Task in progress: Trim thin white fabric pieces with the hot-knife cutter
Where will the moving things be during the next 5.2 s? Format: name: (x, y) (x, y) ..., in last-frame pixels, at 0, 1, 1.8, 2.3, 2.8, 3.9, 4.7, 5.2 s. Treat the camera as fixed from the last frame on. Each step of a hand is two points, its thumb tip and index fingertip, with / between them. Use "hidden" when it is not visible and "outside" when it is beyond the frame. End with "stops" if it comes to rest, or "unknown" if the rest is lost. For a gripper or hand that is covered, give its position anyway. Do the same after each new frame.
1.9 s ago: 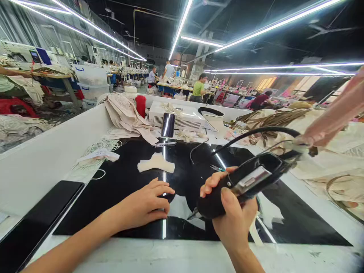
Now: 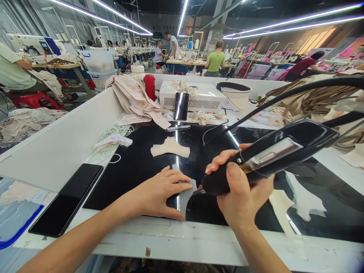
black hot-knife cutter: (267, 157) (274, 175) (293, 157) (270, 158) (274, 160) (302, 159) (284, 161) (275, 160)
thin white fabric piece: (187, 194) (188, 195) (199, 190) (196, 187) (193, 190) (197, 196) (200, 194) (201, 193)
left hand: (184, 222)/(196, 190) (185, 223)/(197, 193) (187, 216)/(196, 199) (189, 218)/(196, 202) (187, 211)/(197, 201) (193, 220)/(193, 205) (196, 219)/(204, 202) (196, 218)/(204, 203)
right hand: (226, 160)/(242, 148) (225, 184)/(237, 164) (247, 158)/(266, 147) (227, 162)/(243, 150) (232, 167)/(247, 153) (252, 162)/(272, 151) (252, 162)/(267, 153) (248, 162)/(263, 153)

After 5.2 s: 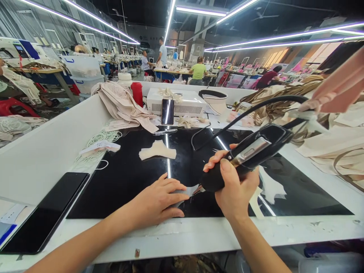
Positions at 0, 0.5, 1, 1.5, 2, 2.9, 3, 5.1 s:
black hot-knife cutter: (246, 155) (259, 154) (261, 153) (253, 152) (274, 135) stops
thin white fabric piece: (188, 192) (189, 192) (180, 194) (181, 194) (177, 196) (162, 148) (161, 149) (156, 148)
left hand: (184, 216)/(191, 200) (183, 216)/(190, 201) (173, 188)/(178, 181) (173, 190)/(178, 183) (173, 189)/(174, 191) (156, 144)/(155, 142) (156, 145)/(156, 146) (197, 184)/(191, 184)
right hand: (220, 157)/(232, 150) (231, 155)/(243, 149) (230, 154)/(243, 146) (225, 154)/(237, 148) unknown

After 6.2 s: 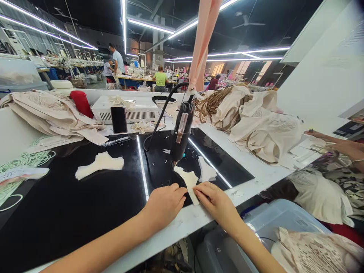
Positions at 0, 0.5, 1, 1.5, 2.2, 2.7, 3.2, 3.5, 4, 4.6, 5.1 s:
thin white fabric piece: (189, 180) (189, 180) (190, 181) (194, 154) (199, 170) (198, 192) (147, 210) (141, 213) (137, 211) (134, 230) (128, 216)
left hand: (182, 196)/(185, 194) (184, 199)/(187, 192) (184, 198)/(189, 195) (186, 200)/(190, 193) (184, 192)/(188, 180) (175, 183)/(183, 190) (146, 196)/(145, 201) (138, 206)/(141, 202) (131, 202)/(128, 206) (133, 217)/(135, 218) (128, 202)/(127, 207)
right hand: (196, 190)/(190, 193) (196, 190)/(191, 194) (196, 186)/(194, 191) (209, 147)/(204, 151) (227, 162)/(213, 165) (210, 176)/(201, 186) (161, 200)/(159, 197) (154, 208)/(154, 212) (154, 206)/(156, 213) (149, 215)/(145, 217) (144, 205)/(144, 212)

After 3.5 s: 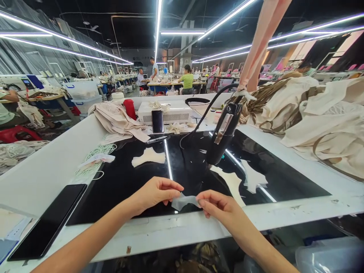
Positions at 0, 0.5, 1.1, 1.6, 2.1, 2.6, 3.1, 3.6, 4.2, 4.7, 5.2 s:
thin white fabric piece: (185, 202) (183, 200) (184, 213) (174, 201) (176, 188) stops
thin white fabric piece: hidden hidden hidden hidden hidden (251, 174) (251, 174) (251, 178) (252, 177) (274, 167) (191, 200)
left hand: (183, 195)/(184, 193) (176, 190)/(172, 194) (181, 202)/(182, 204) (174, 189)/(174, 194) (171, 191)/(174, 195) (167, 190)/(171, 190) (166, 191)/(170, 188) (167, 191)/(170, 188) (167, 191)/(169, 187) (167, 190)/(171, 189) (173, 194)/(178, 180)
right hand: (198, 200)/(195, 205) (198, 198)/(198, 206) (196, 204)/(190, 206) (187, 197)/(185, 203) (191, 193)/(186, 197) (251, 183)/(248, 185) (247, 184)/(244, 183) (262, 177)/(257, 178) (254, 188)/(253, 192) (291, 161)/(285, 166) (200, 197)/(197, 208)

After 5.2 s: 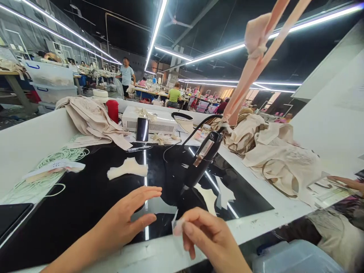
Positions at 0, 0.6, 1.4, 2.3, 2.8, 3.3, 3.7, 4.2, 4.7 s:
thin white fabric piece: (176, 224) (160, 211) (164, 203) (156, 217) (158, 217) (162, 214) (159, 209) (157, 206) (156, 207)
left hand: (153, 214)/(161, 196) (164, 218)/(157, 223) (153, 198)/(149, 205) (153, 190)/(148, 201) (156, 218)/(150, 220) (157, 204)/(158, 211) (162, 208)/(155, 213) (151, 204)/(149, 206) (149, 207)/(146, 215)
right hand: (185, 219)/(180, 231) (178, 206)/(164, 211) (185, 200)/(183, 211) unknown

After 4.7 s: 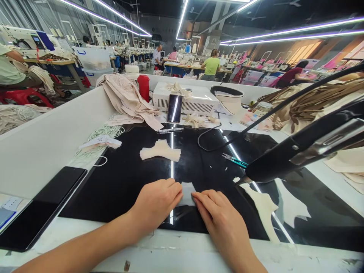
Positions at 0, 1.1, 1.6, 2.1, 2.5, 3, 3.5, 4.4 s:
black hot-knife cutter: (307, 144) (307, 144) (312, 141) (243, 145) (237, 146) (231, 144) (226, 142) (310, 178)
thin white fabric piece: (187, 193) (187, 193) (187, 193) (187, 193) (187, 193) (187, 193) (187, 193) (196, 200)
thin white fabric piece: (187, 194) (191, 193) (198, 203) (198, 203) (198, 203) (198, 203) (198, 203) (195, 201)
left hand: (179, 192)/(175, 198) (194, 207)/(194, 195) (199, 216)/(193, 202) (202, 218)/(193, 204) (204, 219)/(193, 204) (202, 220)/(194, 204) (203, 220)/(193, 205) (198, 223)/(196, 206)
right hand: (199, 198)/(192, 196) (201, 201)/(194, 198) (288, 156)/(288, 141) (227, 154)/(240, 141) (222, 152)/(236, 142) (219, 152)/(232, 141) (213, 151)/(224, 140) (275, 181)/(283, 166)

